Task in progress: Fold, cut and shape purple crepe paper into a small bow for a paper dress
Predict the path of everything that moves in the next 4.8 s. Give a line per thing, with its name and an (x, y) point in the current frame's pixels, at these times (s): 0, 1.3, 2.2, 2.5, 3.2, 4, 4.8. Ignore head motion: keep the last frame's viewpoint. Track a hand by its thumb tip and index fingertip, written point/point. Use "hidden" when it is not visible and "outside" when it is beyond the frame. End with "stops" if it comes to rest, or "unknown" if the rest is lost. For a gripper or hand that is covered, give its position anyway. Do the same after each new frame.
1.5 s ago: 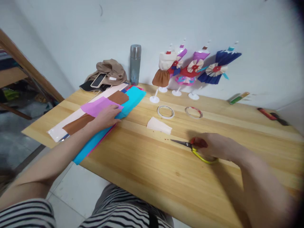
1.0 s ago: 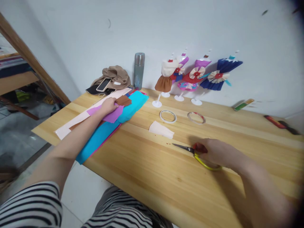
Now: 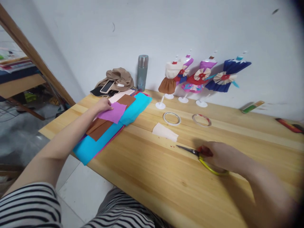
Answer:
purple crepe paper piece: hidden (175, 141) (169, 134) (174, 134) (173, 130) (176, 130) (176, 128)
right hand: (205, 156)/(204, 157) (185, 139)/(178, 135) (181, 140)/(181, 126) (190, 135)/(187, 129) (189, 137)/(189, 133) (193, 133)/(190, 137) (191, 134)/(193, 134)

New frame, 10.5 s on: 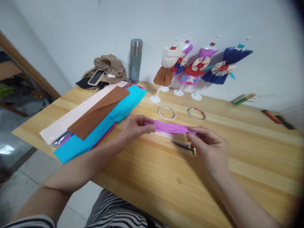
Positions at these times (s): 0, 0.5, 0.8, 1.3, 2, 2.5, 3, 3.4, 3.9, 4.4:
left hand: (158, 128)/(155, 124) (156, 127)/(155, 124) (154, 126)/(154, 122) (153, 126)/(155, 124) (151, 122)/(152, 122) (150, 120)/(150, 121) (152, 122)/(149, 121) (152, 121)/(150, 122) (151, 121)/(151, 118) (150, 121)/(151, 121)

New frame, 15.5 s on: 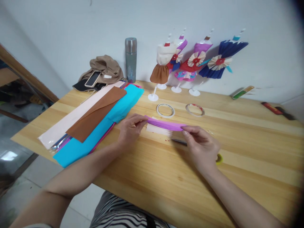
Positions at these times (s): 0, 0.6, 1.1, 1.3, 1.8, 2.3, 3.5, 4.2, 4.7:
purple crepe paper piece: (164, 124) (164, 126) (164, 125) (164, 126) (164, 127) (164, 127) (158, 139) (159, 142) (160, 144)
left hand: (147, 121)/(150, 121) (147, 123)/(147, 121) (147, 122)/(150, 119) (146, 122)/(152, 119) (145, 121)/(149, 121) (146, 125)/(148, 126) (142, 132)/(139, 135) (156, 136)/(151, 134) (155, 143)/(150, 144)
right hand: (183, 131)/(182, 130) (182, 131)/(181, 129) (181, 132)/(180, 126) (182, 131)/(179, 127) (182, 131)/(178, 129) (182, 131)/(182, 131) (178, 138)/(173, 144) (180, 138)/(174, 145) (169, 145)/(168, 154)

